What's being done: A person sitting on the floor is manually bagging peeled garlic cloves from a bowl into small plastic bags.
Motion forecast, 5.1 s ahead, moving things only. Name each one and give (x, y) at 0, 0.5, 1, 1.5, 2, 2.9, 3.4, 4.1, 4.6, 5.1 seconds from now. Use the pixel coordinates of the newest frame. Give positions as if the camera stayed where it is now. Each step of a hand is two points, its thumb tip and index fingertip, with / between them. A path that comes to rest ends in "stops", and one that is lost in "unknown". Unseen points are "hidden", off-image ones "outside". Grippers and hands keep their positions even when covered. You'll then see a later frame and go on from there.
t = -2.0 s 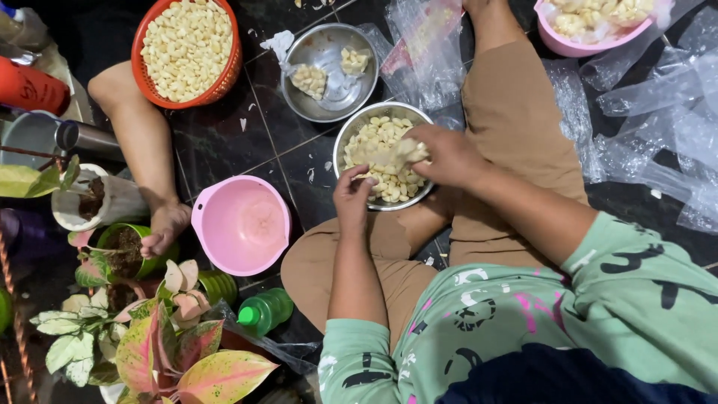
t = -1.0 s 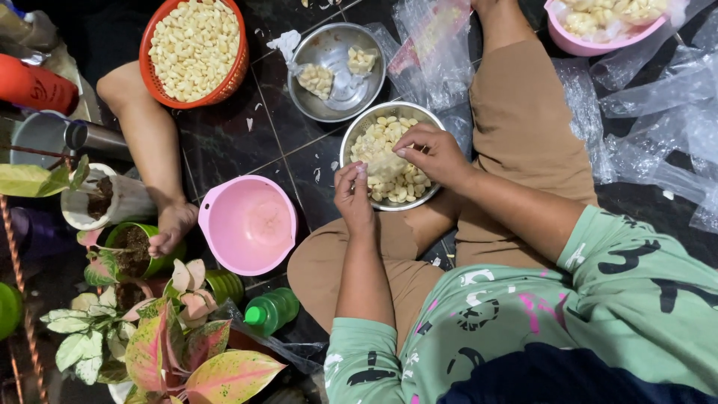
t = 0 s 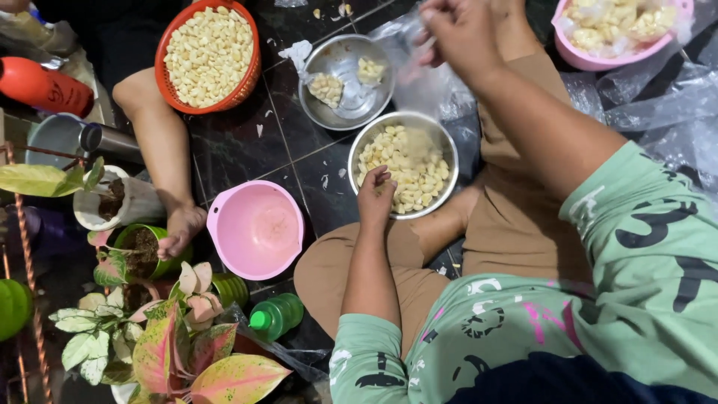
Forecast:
small clear plastic bag of garlic: (420, 99) (423, 40) hidden hidden hidden hidden hidden hidden hidden hidden
small clear plastic bag of garlic: (370, 72) (370, 72) (376, 70) (390, 145) (421, 197) (428, 199) (428, 197) (440, 200) (435, 208) (417, 192)
left hand: (393, 186)/(386, 169) (382, 179)/(377, 167) (385, 174)/(379, 164) (379, 170)/(359, 153) (418, 187)/(407, 183) (431, 199)/(432, 188) (431, 206)/(427, 187) (438, 211)/(447, 197) (427, 196)/(435, 194) (409, 180)/(416, 178)
right hand: (428, 17)/(422, 16) (424, 26)/(431, 1) (371, 90)/(373, 93) (400, 129)/(395, 127) (416, 189)/(415, 179) (463, 130)/(448, 129) (435, 152)/(428, 155) (446, 146)/(432, 142) (423, 188)/(417, 180) (468, 125)/(443, 132)

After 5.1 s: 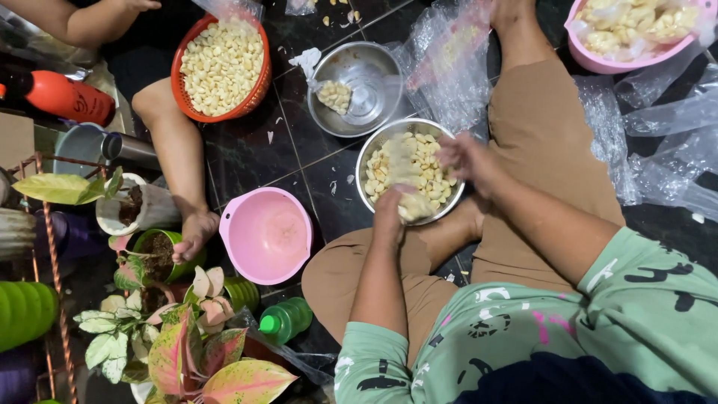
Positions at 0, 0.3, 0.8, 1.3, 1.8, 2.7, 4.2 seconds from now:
small clear plastic bag of garlic: (412, 202) (405, 195) (451, 143) (482, 118) (476, 129) (396, 149) (405, 184)
left hand: (404, 189)/(412, 187) (387, 183)/(390, 180) (341, 183)/(341, 184) (353, 182)/(354, 182) (387, 180)/(382, 165) (364, 186)/(355, 161) (384, 175)/(384, 176)
right hand: (463, 133)/(440, 139) (407, 198)/(407, 186) (464, 131)/(471, 124) (480, 124)/(482, 106) (465, 133)/(473, 108) (395, 149)/(389, 125) (415, 174)/(417, 169)

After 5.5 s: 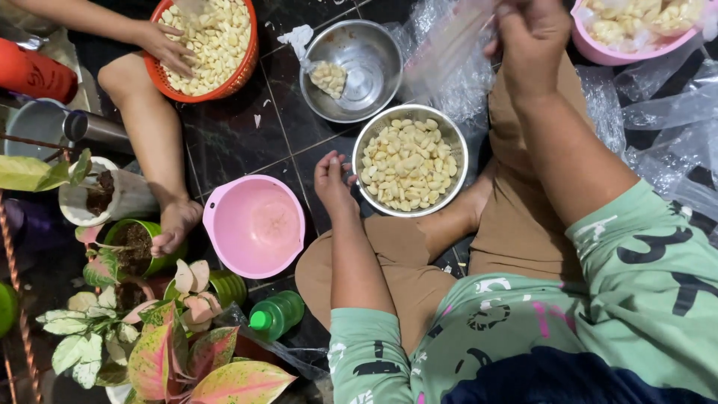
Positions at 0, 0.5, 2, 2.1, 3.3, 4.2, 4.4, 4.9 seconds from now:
small clear plastic bag of garlic: (328, 77) (328, 77) (309, 69) (306, 68) (424, 182) (447, 211) (458, 207) (443, 193)
left hand: (334, 160)/(335, 153) (338, 158)/(340, 152) (339, 159)/(343, 156) (339, 159)/(343, 156) (387, 165)/(391, 171) (459, 225)/(448, 211) (454, 221)/(443, 203) (452, 219)/(432, 191)
right hand: (499, 13)/(495, 0) (483, 85)/(471, 80) (331, 92)/(330, 56) (325, 95)/(323, 56) (428, 200)/(429, 169) (435, 195)/(432, 193) (470, 139)/(461, 152) (443, 160)/(443, 161)

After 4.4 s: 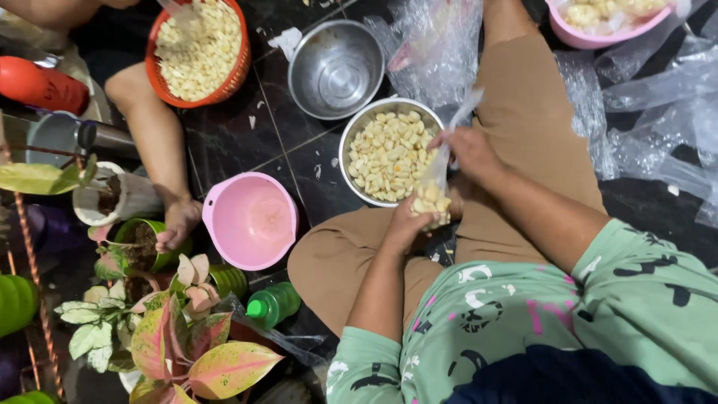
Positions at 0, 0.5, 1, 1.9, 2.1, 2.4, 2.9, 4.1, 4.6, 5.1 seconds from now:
small clear plastic bag of garlic: (432, 196) (418, 184) (417, 192) (409, 187) (407, 189) (412, 190) (417, 196) (397, 186) (401, 180) (406, 153)
left hand: (437, 213)/(427, 196) (434, 210)/(416, 186) (412, 192)/(412, 174) (414, 191)/(401, 173) (413, 189)/(402, 178) (421, 195)/(402, 178) (419, 201)/(405, 188) (404, 187)/(378, 177) (405, 188)/(386, 176) (342, 186)/(332, 177)
right hand: (445, 132)/(438, 145) (421, 154)/(422, 155) (434, 156)/(436, 158) (415, 188)/(414, 168) (410, 186)/(413, 171) (409, 170)/(407, 160) (419, 153)/(418, 151) (421, 177)/(424, 177) (427, 169)/(429, 170) (422, 118)/(423, 115)

